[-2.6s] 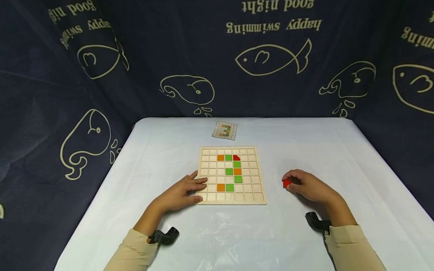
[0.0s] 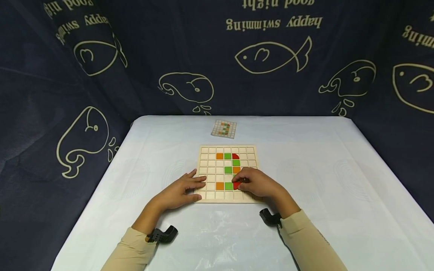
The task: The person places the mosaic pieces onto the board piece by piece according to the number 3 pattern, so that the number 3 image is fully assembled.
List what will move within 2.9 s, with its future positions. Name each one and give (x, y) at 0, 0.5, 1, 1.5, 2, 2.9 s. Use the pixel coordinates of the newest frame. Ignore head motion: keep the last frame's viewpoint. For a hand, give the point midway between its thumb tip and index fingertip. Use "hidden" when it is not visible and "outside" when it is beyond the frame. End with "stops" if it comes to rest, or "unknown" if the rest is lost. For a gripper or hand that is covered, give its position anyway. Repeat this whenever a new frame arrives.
right hand: (236, 186) (237, 185) (238, 183) (243, 175) (279, 161) (269, 161)

